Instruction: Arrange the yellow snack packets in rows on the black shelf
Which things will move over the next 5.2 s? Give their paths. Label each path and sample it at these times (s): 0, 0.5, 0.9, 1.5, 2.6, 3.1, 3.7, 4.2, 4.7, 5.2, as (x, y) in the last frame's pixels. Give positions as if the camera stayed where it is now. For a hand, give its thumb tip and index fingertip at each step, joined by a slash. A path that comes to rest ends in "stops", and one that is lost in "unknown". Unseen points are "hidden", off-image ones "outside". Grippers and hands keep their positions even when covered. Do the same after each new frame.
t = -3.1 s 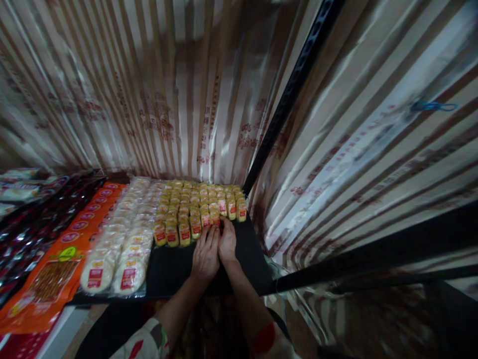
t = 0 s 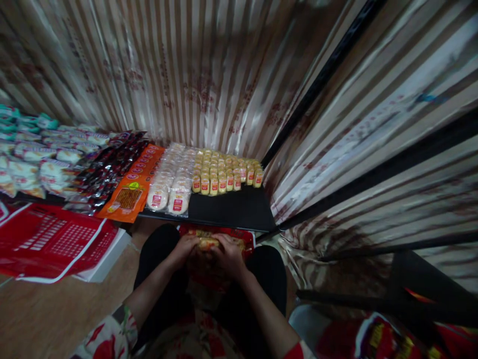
yellow snack packet: (207, 243) (200, 231) (204, 203) (196, 187) stops
yellow snack packet: hidden hidden hidden hidden hidden hidden hidden (202, 245) (209, 237) (211, 229)
left hand: (201, 240)/(202, 246) (199, 226)/(199, 219) (197, 210)/(199, 200) (203, 202)/(200, 194) (203, 228)/(209, 226) unknown
right hand: (213, 247)/(211, 237) (202, 237)/(201, 230) (205, 210)/(205, 208) (201, 195)/(200, 193) (212, 224)/(208, 220) (204, 257)/(202, 257) (212, 256)/(206, 251) (212, 255)/(210, 245) (215, 241)/(217, 235) (215, 227)/(216, 225)

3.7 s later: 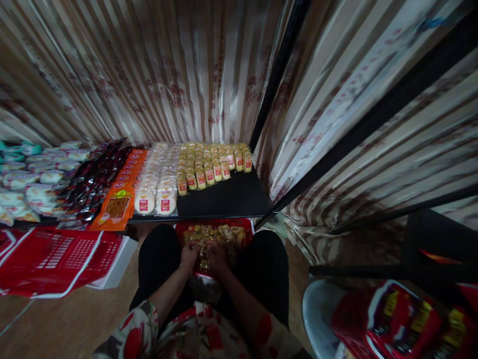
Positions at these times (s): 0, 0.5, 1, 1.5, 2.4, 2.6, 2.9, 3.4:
yellow snack packet: hidden (200, 239) (202, 230) (199, 222) (206, 203) (202, 195) (197, 187) (193, 184)
left hand: (200, 244)/(199, 243) (192, 235)/(194, 233) (193, 228)/(193, 230) (192, 230)/(194, 228) (202, 216)/(199, 212) (196, 212)/(192, 205) (197, 204)/(196, 195) (196, 199)/(196, 192)
right hand: (210, 249)/(204, 244) (206, 248)/(204, 238) (206, 234)/(209, 228) (201, 221)/(205, 218) (202, 207)/(204, 203) (201, 197)/(202, 191) (197, 190)/(196, 181) (199, 193)/(195, 188)

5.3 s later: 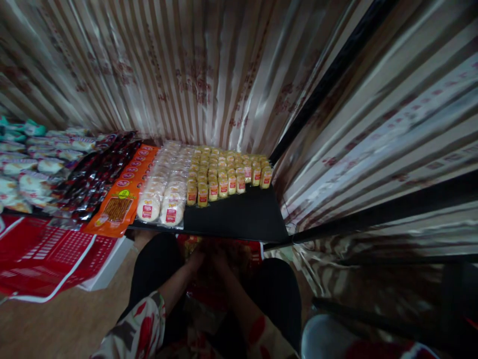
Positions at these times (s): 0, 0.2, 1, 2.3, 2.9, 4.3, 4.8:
yellow snack packet: hidden hidden (208, 250) (208, 228) (195, 207) (191, 200) (191, 200)
left hand: (206, 255)/(210, 244) (206, 254)/(209, 243) (210, 251)/(207, 244) (207, 238)/(202, 234) (197, 236)/(198, 227) (192, 246)/(199, 245) (194, 284)/(199, 271)

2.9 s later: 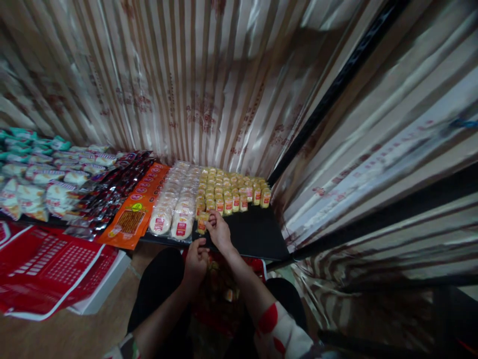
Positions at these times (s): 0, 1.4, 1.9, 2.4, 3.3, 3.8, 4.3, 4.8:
yellow snack packet: hidden hidden hidden hidden (208, 278) (208, 267) (207, 254) (210, 226)
left hand: (205, 250)/(205, 241) (200, 260)/(206, 260) (197, 304)/(202, 291) (203, 291)/(207, 283) (205, 275)/(207, 271) (207, 268)/(205, 259) (204, 251)/(206, 238) (205, 235)/(209, 225)
right hand: (206, 222)/(208, 213) (210, 252)/(203, 246) unknown

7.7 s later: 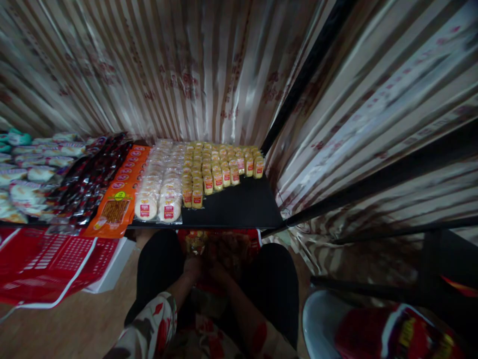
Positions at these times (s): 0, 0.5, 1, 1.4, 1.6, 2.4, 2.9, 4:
yellow snack packet: hidden hidden (214, 246) (213, 244) (211, 241) (214, 212) (211, 193) (209, 192)
left hand: (200, 268)/(201, 265) (204, 259)/(205, 254) (206, 254)/(211, 241) (204, 257)/(212, 239) (203, 249)/(210, 236) (206, 222)/(206, 207) (211, 216)/(217, 204) (204, 212)/(206, 201)

